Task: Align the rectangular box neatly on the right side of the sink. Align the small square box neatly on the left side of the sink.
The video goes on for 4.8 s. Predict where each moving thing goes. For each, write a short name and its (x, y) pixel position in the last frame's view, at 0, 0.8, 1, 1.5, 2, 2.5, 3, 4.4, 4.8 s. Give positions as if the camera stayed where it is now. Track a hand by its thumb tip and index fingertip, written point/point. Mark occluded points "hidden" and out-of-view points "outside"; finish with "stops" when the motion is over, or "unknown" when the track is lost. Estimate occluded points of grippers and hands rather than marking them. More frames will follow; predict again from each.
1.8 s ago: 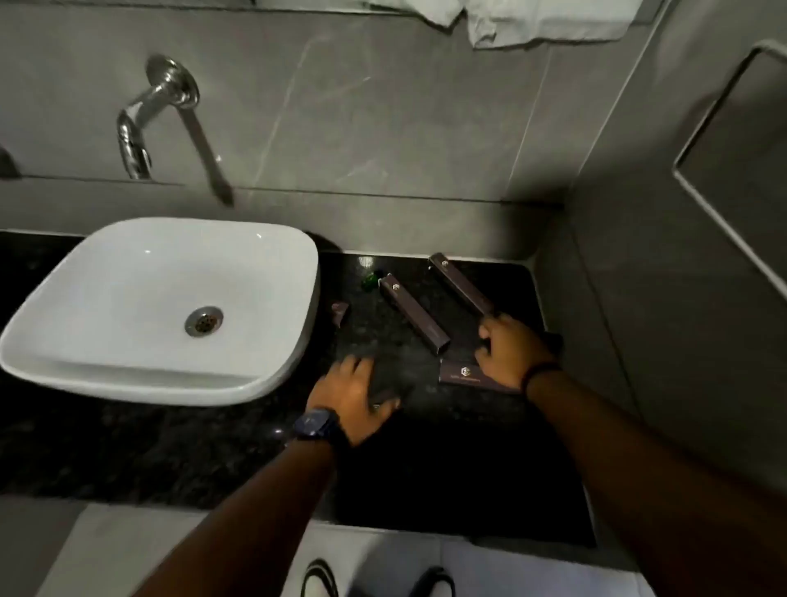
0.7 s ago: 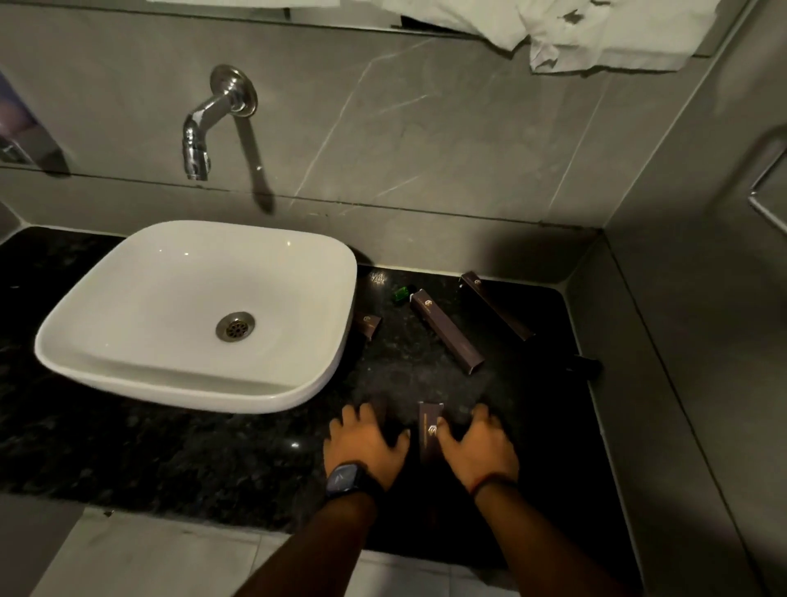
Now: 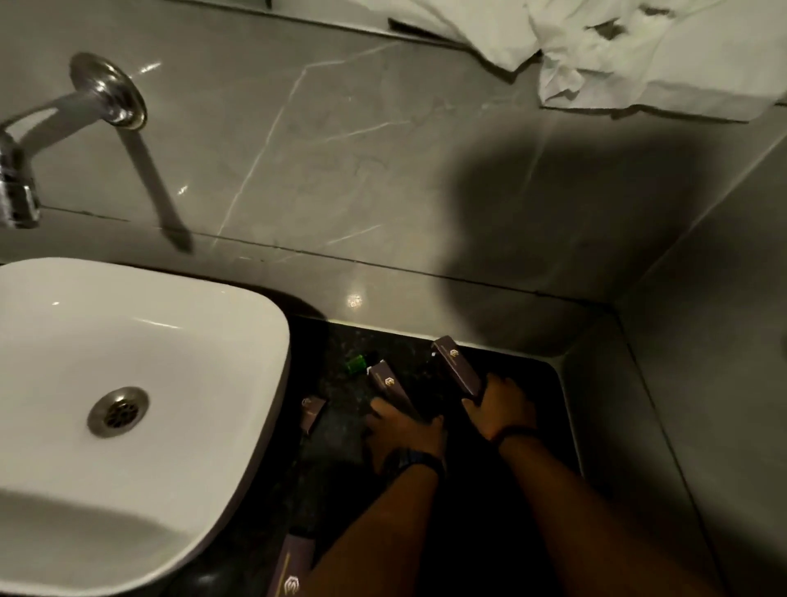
long brown rectangular box: (393, 393) (458, 540) (475, 565) outside stops
long brown rectangular box: (459, 369) (528, 545) (539, 592) outside stops
small square brown box: (311, 412) (311, 412) (311, 412) (311, 412) (311, 412) (308, 412) hidden hidden (331, 456)
small square dark brown box: (599, 515) (599, 515) (599, 515) (596, 508) (517, 451) (456, 442) (390, 458) (377, 478) (377, 478)
small green bottle: (358, 364) (358, 364) (358, 364) (358, 364) (358, 364) (358, 364) (358, 364) hidden (441, 417)
small dark bottle: hidden hidden hidden hidden hidden hidden hidden (456, 369) (564, 419)
left hand: (443, 415)/(386, 407) outside/(451, 583) outside (463, 511)/(420, 473) (394, 422)/(378, 403) (340, 439)/(324, 396) (329, 434)/(325, 405) (383, 364)/(372, 357) (448, 428)/(447, 421)
right hand: (462, 403)/(482, 386) outside/(533, 594) outside (559, 534)/(596, 505) (514, 460)/(516, 448) (440, 454)/(458, 430) (394, 481)/(392, 441) (455, 375)/(453, 377) (558, 413)/(558, 415)

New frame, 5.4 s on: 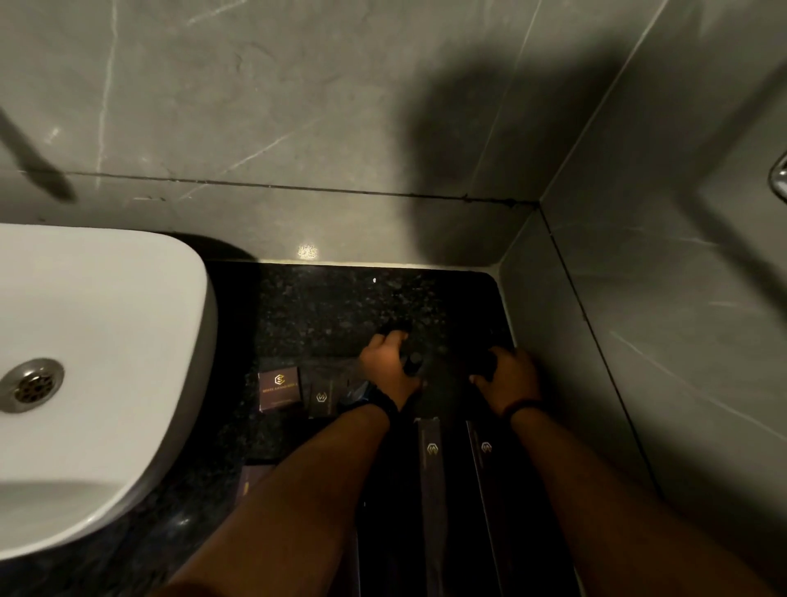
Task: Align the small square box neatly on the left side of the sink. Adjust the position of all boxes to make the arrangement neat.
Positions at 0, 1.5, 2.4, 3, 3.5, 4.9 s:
long brown rectangular box: (252, 482) (252, 482) (252, 521) (240, 574) outside outside
long brown rectangular box: (338, 498) (338, 498) (338, 516) (340, 539) (342, 551) (329, 496)
small square brown box: (279, 388) (279, 388) (279, 388) (279, 388) (287, 384) (264, 413)
small green bottle: (412, 359) (432, 379) stops
small dark bottle: (486, 363) (476, 383) stops
left hand: (424, 378)/(405, 336) (451, 436)/(417, 385) (270, 572)/(207, 553) (266, 501)/(236, 471) (275, 405)/(271, 360) (291, 517)/(219, 454)
right hand: (470, 380)/(488, 351) (480, 418)/(506, 400) (299, 561)/(347, 507) (320, 488)/(346, 436) (325, 420)/(329, 375) (288, 525)/(346, 460)

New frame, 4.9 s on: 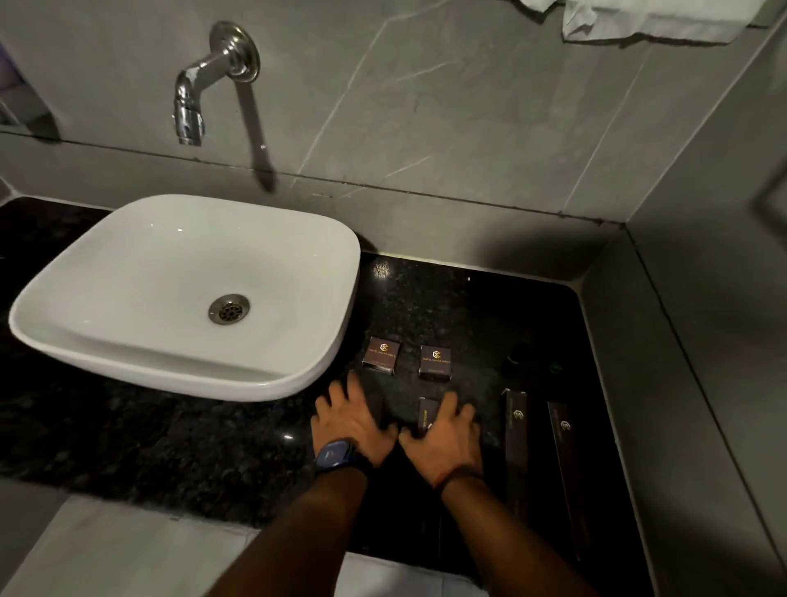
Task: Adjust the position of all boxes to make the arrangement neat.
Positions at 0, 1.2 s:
long brown rectangular box: (569, 468) (578, 455)
left hand: (402, 428)/(353, 374) (500, 452)/(471, 423)
right hand: (400, 431)/(444, 399) (550, 453)/(580, 441)

